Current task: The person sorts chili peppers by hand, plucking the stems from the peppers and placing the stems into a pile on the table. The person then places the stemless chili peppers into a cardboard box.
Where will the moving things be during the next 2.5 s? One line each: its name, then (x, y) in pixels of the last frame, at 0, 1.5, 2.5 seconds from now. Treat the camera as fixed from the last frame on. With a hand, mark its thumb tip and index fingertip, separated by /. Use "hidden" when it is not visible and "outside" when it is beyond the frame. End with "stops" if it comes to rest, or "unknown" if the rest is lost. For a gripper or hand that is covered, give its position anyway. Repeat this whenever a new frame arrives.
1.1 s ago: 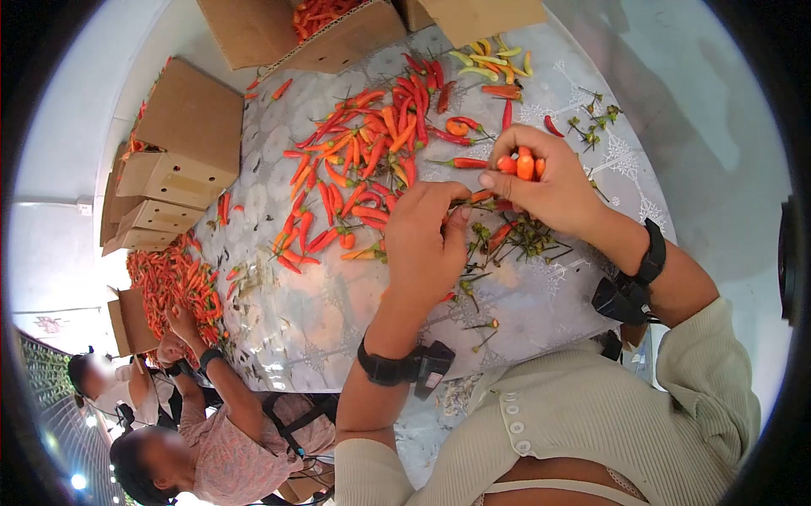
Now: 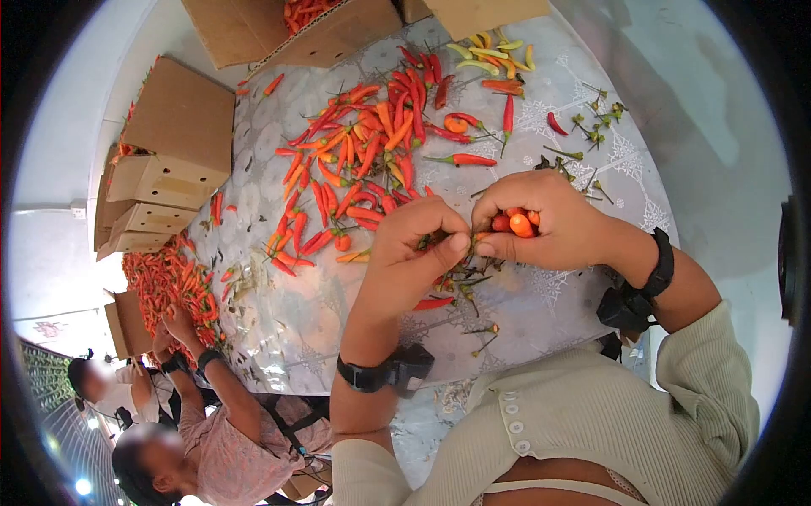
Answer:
bunch of red and orange chili peppers: (517, 223) (535, 222) (546, 186)
small orange chili pepper: (482, 238) (506, 268) (521, 215)
red-orange chili pepper: (430, 192) (430, 192) (455, 171)
left hand: (469, 240)/(459, 241) (481, 332)/(466, 319) (444, 193)/(432, 187)
right hand: (485, 255)/(487, 233) (512, 268)/(511, 263) (532, 225)/(522, 198)

